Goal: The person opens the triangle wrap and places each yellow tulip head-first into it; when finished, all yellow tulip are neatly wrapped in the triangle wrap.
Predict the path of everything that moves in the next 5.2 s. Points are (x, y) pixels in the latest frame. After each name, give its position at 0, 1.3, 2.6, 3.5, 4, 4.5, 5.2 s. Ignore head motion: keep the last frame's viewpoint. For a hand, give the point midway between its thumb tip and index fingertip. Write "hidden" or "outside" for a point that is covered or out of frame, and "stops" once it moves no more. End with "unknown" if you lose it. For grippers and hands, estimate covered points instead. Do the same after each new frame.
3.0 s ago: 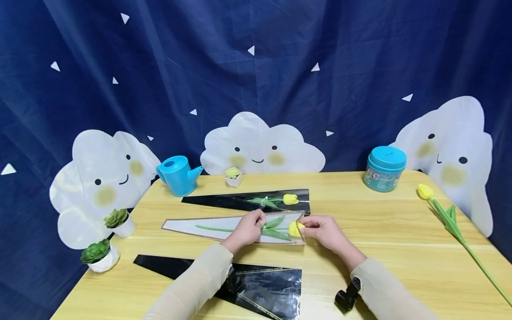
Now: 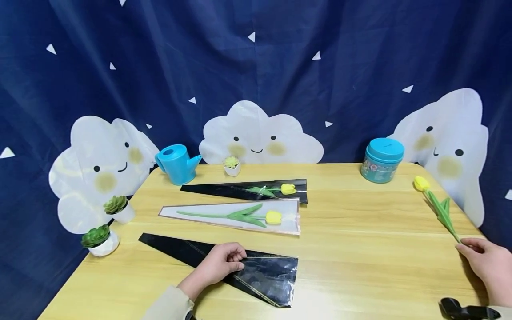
yellow tulip: (452, 230) (445, 240) (405, 215) (355, 225) (341, 231) (326, 234) (312, 240)
black triangle wrap: (232, 265) (231, 246) stops
left hand: (244, 265) (245, 244) stops
right hand: (465, 245) (450, 251) (374, 223) (325, 233) (312, 237) (296, 242) (297, 261)

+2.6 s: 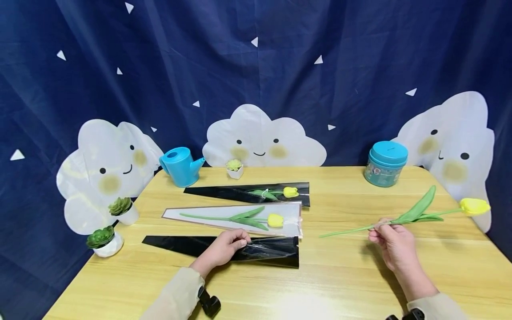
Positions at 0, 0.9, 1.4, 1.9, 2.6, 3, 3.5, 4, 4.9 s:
yellow tulip: (408, 220) (357, 229) (343, 235) (328, 237) (313, 244) stops
right hand: (376, 227) (327, 237) (314, 240) (298, 245) (299, 265) (317, 245) (334, 226) (326, 239) (322, 246)

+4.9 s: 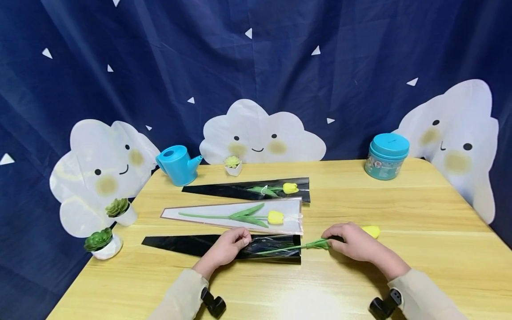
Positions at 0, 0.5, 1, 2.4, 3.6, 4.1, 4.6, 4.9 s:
yellow tulip: (315, 244) (306, 248) (298, 251) (285, 256) (275, 248) (269, 248) (263, 252) (261, 253)
left hand: (247, 243) (247, 243) (251, 245) (252, 245) stops
right hand: (324, 242) (315, 244) (305, 247) (319, 261) (311, 251) (301, 251) (302, 249) (312, 250)

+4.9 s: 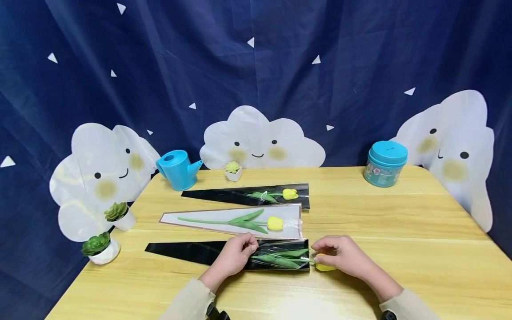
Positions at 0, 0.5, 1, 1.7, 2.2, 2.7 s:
yellow tulip: (261, 259) (261, 258) (260, 257) (256, 255) (251, 256) (248, 255)
right hand: (312, 256) (318, 264) (321, 262) (307, 260) (302, 259) (301, 254)

